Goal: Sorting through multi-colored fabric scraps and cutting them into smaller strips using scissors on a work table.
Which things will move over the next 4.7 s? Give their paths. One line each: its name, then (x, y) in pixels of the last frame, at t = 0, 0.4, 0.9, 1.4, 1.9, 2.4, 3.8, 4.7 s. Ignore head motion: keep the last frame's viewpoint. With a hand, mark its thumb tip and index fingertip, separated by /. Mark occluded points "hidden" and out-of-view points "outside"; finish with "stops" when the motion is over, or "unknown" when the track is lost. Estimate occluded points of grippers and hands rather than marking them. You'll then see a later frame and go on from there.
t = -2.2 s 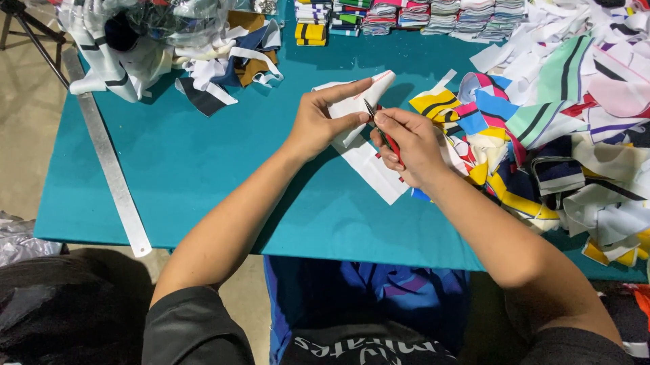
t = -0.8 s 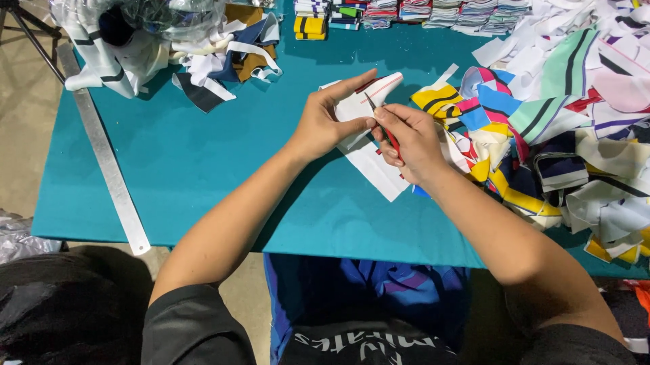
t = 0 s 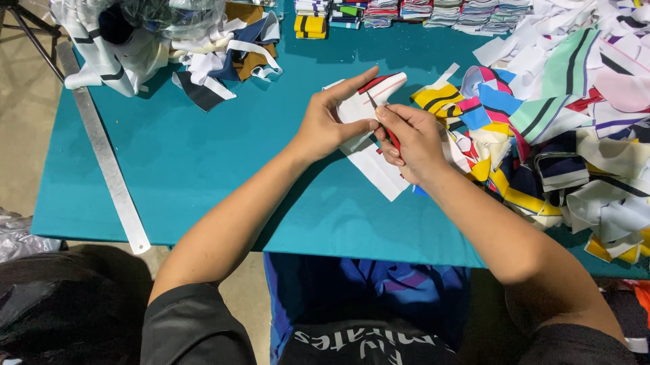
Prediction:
left hand: (380, 125)/(376, 70) (382, 129)/(378, 71) (371, 104)/(377, 75) (365, 104)/(366, 72) (367, 108)/(363, 66) (370, 112)/(368, 67) (378, 122)/(378, 71) (379, 123)/(377, 66)

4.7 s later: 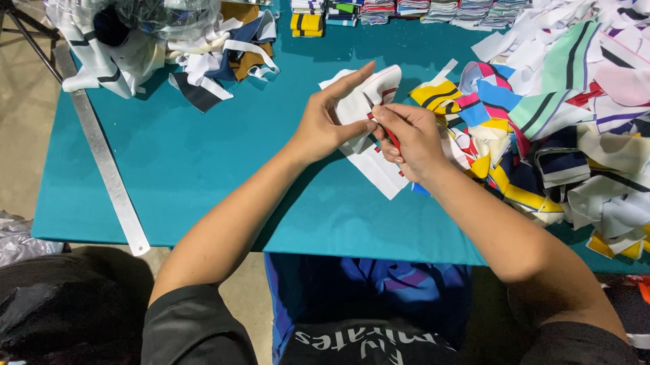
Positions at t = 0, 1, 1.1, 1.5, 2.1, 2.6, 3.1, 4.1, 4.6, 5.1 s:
long white fabric strip with red stripes: (366, 95) (362, 105) (362, 104) (362, 105) (364, 110) stops
left hand: (376, 121)/(373, 63) (362, 104)/(365, 76) (364, 108)/(367, 74) (364, 111)/(369, 73) (367, 121)/(375, 83) (364, 118)/(370, 79) (368, 122)/(375, 77) (367, 131)/(378, 86) (367, 136)/(378, 87) (371, 141)/(383, 87)

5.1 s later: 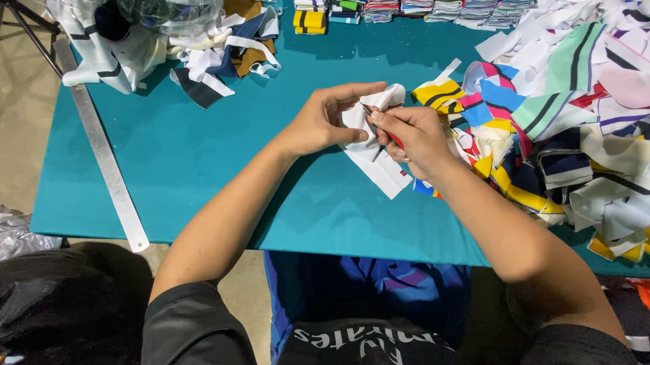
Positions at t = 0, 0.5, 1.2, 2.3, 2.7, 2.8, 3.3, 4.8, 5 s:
red and green thread snips: (387, 129) (383, 117) (385, 120) (425, 86) (410, 90) (404, 89) (412, 95) stops
long white fabric strip with red stripes: (368, 109) (368, 106) (372, 100) (373, 101) (353, 86) (345, 94) (404, 62) (625, 145) hidden
short white fabric strip with red marks: (381, 169) (381, 169) (381, 169) (381, 169) (381, 169) (381, 169) (381, 169) (599, 118) hidden
left hand: (374, 139)/(387, 85) (366, 124)/(379, 78) (357, 108)/(369, 74) (329, 79)/(339, 75) (276, 46)/(277, 48) (265, 43)/(266, 44) (338, 87)/(333, 69) (366, 119)/(369, 112) (362, 116)/(366, 109)
right hand: (373, 111)/(371, 128) (376, 113)/(374, 118) (375, 115)/(367, 120) (409, 86)/(416, 72) (397, 94)/(403, 66) (382, 111)/(392, 79) (449, 64)/(450, 61) (599, 129)/(620, 104) (446, 160)/(449, 128)

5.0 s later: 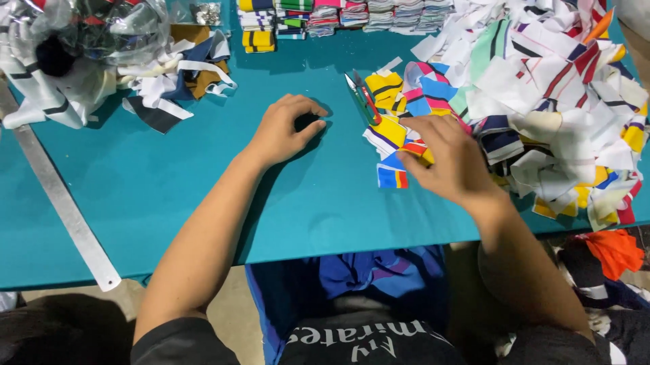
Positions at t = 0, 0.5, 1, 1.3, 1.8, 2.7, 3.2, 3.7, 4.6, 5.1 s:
left hand: (323, 121)/(325, 114) (323, 122)/(325, 116) (327, 121)/(328, 113) (328, 120)/(328, 114) (325, 124)/(327, 120) (344, 193)/(350, 199) (350, 125)/(353, 131) (345, 122)/(348, 129) (341, 129)/(346, 134) (344, 133)/(348, 141)
right hand: (404, 150)/(401, 122) (409, 127)/(407, 126) (416, 123)/(423, 124) (419, 123)/(422, 124) (418, 123)/(418, 123) (442, 149)/(443, 129) (429, 134)/(425, 131) (413, 142)/(411, 137) (424, 124)/(418, 123) (418, 135)/(415, 129)

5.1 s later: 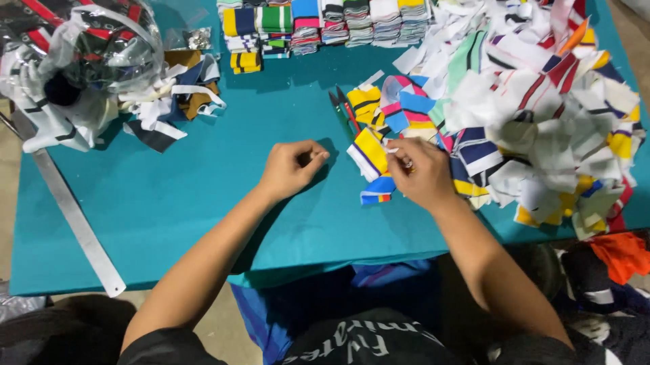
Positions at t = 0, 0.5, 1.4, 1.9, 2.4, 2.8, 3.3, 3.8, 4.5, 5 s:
left hand: (320, 152)/(324, 159) (317, 156)/(320, 162) (364, 152)/(360, 147) (295, 43)/(296, 45) (372, 246)/(366, 232) (366, 179)/(370, 168) (372, 151)/(374, 145) (370, 151)/(369, 145) (368, 151)/(368, 147) (369, 139)/(367, 137)
right hand: (391, 151)/(386, 146) (375, 157)/(379, 140) (424, 153)/(417, 132) (439, 157)/(424, 156) (445, 193)/(469, 178) (438, 118)/(436, 103) (414, 116)/(410, 110) (418, 118)/(412, 116) (416, 117)/(410, 117) (399, 133)/(394, 125)

